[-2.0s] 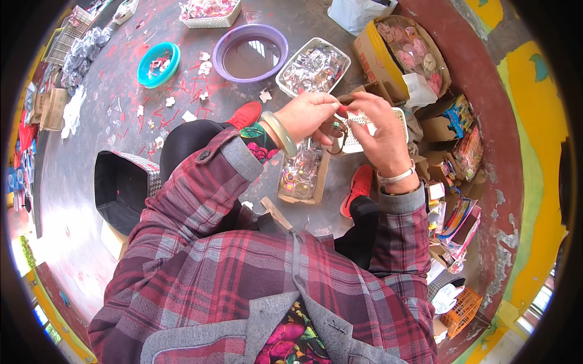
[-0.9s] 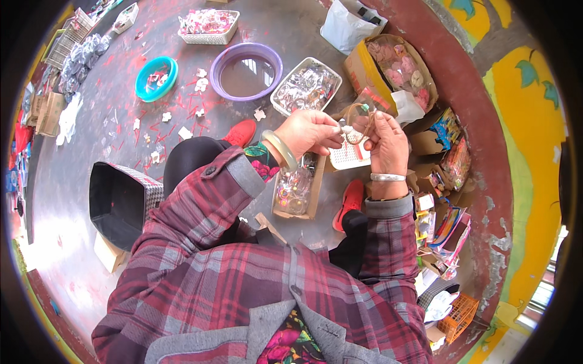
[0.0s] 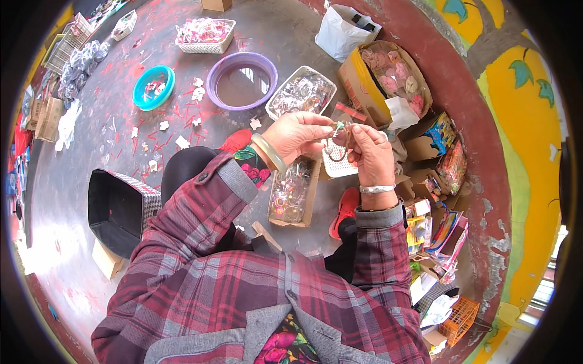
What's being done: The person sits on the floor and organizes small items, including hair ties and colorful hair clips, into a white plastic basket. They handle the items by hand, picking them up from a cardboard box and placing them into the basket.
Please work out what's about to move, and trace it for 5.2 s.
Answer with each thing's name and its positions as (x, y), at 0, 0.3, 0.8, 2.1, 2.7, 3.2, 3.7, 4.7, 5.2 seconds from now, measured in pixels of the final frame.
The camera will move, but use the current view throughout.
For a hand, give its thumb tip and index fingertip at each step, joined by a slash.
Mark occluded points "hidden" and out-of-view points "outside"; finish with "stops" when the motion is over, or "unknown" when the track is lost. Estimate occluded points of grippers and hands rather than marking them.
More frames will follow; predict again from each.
brown beaded hair tie in clear bag: (340, 140) (337, 141) (332, 144) (324, 146) (320, 148) (321, 158) (318, 154) (313, 147) (308, 141)
red adhesive backing strip: (352, 112) (347, 113) (339, 115) (333, 119) (332, 122) (332, 132) (339, 132) (353, 131) (360, 142)
left hand: (326, 128)/(332, 124) (322, 128)/(330, 126) (323, 126)/(330, 127) (318, 121)/(327, 121) (316, 122)/(325, 124) (329, 136)/(339, 138) (328, 144)/(334, 139) (318, 123)/(325, 125) (307, 115)/(314, 116)
right hand: (359, 127)/(350, 129) (355, 127)/(347, 129) (350, 129)/(343, 129) (345, 130)/(338, 131) (356, 125)/(353, 124) (335, 137)/(336, 133) (336, 141)/(338, 141) (371, 130)/(368, 129) (375, 137)/(373, 137)

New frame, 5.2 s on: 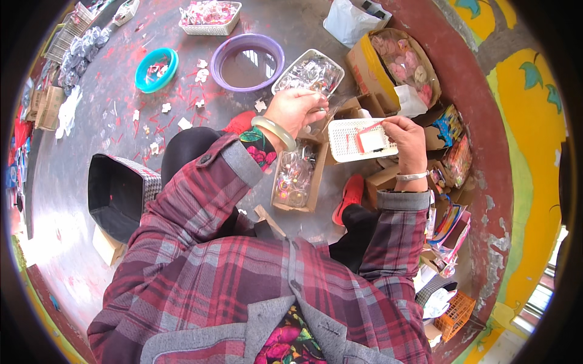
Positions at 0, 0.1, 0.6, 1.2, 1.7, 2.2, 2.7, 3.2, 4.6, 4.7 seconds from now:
brown beaded hair tie in clear bag: (317, 123) (317, 125) (319, 124) (323, 123) (321, 122) (322, 126) (324, 125) (335, 126) (341, 137) (341, 138)
red adhesive backing strip: (370, 127) (367, 141) (355, 172) hidden hidden hidden hidden hidden hidden hidden
left hand: (318, 96)/(325, 98) (319, 96)/(325, 99) (321, 96)/(329, 99) (323, 95)/(331, 98) (322, 95)/(331, 99) (325, 98)/(333, 102) (325, 98)/(333, 101) (329, 99)/(339, 101) (333, 107)/(341, 109) (333, 107)/(341, 109)
right hand: (386, 124)/(383, 123) (379, 134)/(377, 133) (355, 159)/(357, 159) (366, 157)/(360, 149) (357, 139)/(359, 124) (395, 115)/(387, 106) (411, 120)/(407, 113) (361, 116)/(361, 103) (357, 118)/(354, 112) (358, 118)/(354, 112)

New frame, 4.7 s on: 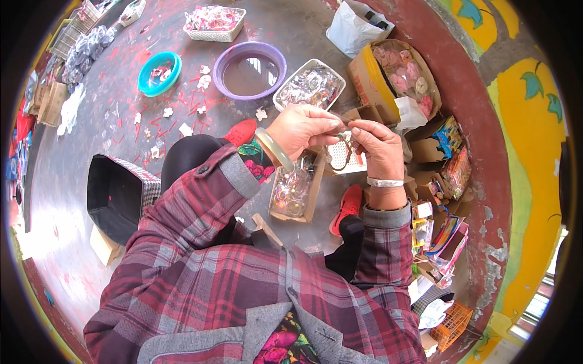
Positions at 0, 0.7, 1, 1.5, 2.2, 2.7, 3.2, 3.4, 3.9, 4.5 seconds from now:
left hand: (332, 120)/(340, 122) (328, 118)/(340, 120) (332, 116)/(341, 120) (330, 119)/(337, 124) (330, 115)/(335, 118) (338, 130)/(343, 134) (336, 124)/(341, 132) (333, 119)/(339, 126) (335, 117)/(343, 121) (339, 140)/(340, 143)
right hand: (357, 131)/(353, 124) (360, 132)/(356, 127) (357, 133)/(353, 128) (355, 133)/(351, 129) (372, 125)/(367, 120) (348, 133)/(347, 133) (359, 132)/(361, 134) (370, 129)/(370, 131) (360, 129)/(357, 128) (350, 143)/(351, 140)

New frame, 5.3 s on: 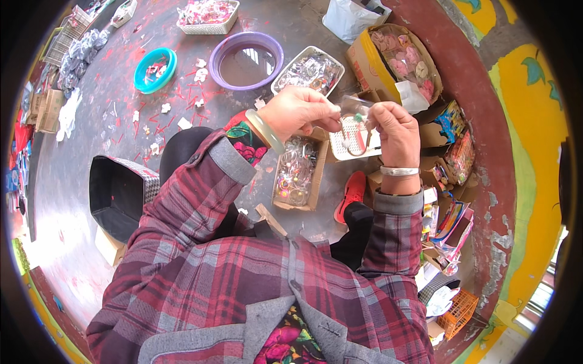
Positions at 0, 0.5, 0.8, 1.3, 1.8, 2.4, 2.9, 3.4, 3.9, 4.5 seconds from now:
brown beaded hair tie in clear bag: (356, 130) (355, 107) (352, 107) (349, 113) (352, 115) (349, 117) (345, 121) (345, 121) (342, 124) (345, 94)
left hand: (336, 110)/(339, 118) (338, 111)/(341, 112) (334, 108)/(338, 106) (329, 99)/(337, 106) (335, 106)/(340, 111) (335, 106)/(339, 108) (336, 111)/(337, 117) (333, 109)/(334, 112) (331, 102)/(336, 107) (320, 83)/(326, 91)
right hand: (379, 108)/(374, 110) (384, 101)/(378, 103) (381, 98)/(374, 94) (374, 100)/(363, 102) (373, 100)/(362, 101) (364, 107)/(358, 106) (354, 113)/(351, 108) (354, 114)/(348, 112) (350, 113)/(344, 113) (362, 110)/(362, 106)

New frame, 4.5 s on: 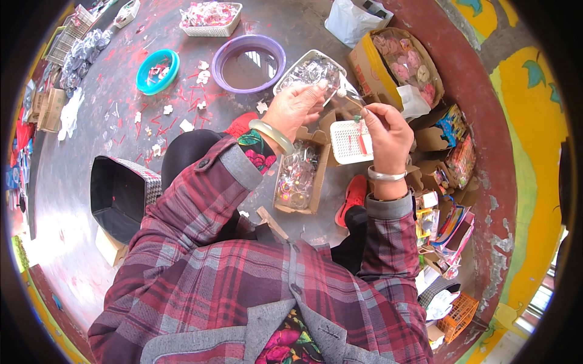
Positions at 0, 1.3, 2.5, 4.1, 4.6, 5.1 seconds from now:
brown beaded hair tie in clear bag: (347, 98) (347, 113) (302, 165) hidden hidden hidden
left hand: (322, 87)/(328, 95) (325, 99)/(333, 100) (304, 91)/(310, 93) (313, 114)/(317, 117) (319, 119)/(322, 122) (320, 125)/(322, 127)
right hand: (364, 114)/(363, 110) (372, 107)/(368, 108) (318, 153)/(317, 153) (356, 126)/(361, 126) (366, 170)/(360, 167) (355, 144)/(357, 147)

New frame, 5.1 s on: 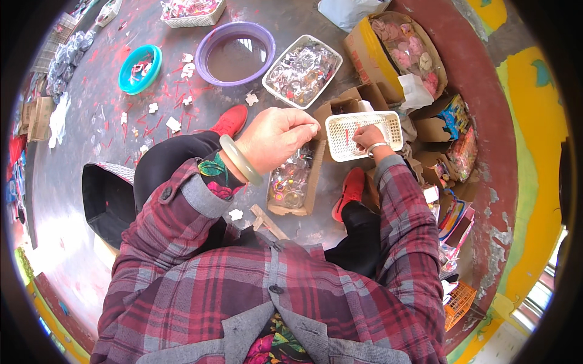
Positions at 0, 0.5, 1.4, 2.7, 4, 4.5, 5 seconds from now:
empty clear bag with red strip: (366, 136) (371, 132) (376, 164) (360, 206) (367, 163) (377, 146) (385, 161)
left hand: (313, 130)/(315, 130) (312, 130)/(316, 131) (321, 131)/(320, 133) (351, 189)/(353, 185) (338, 149)/(343, 147) (338, 143)/(346, 138) (331, 149)/(351, 151)
right hand: (353, 137)/(354, 140) (350, 132)/(352, 134) (374, 160)/(373, 158) (389, 187)/(384, 181) (374, 196)/(375, 168) (401, 183)/(399, 171) (421, 184)/(433, 164)

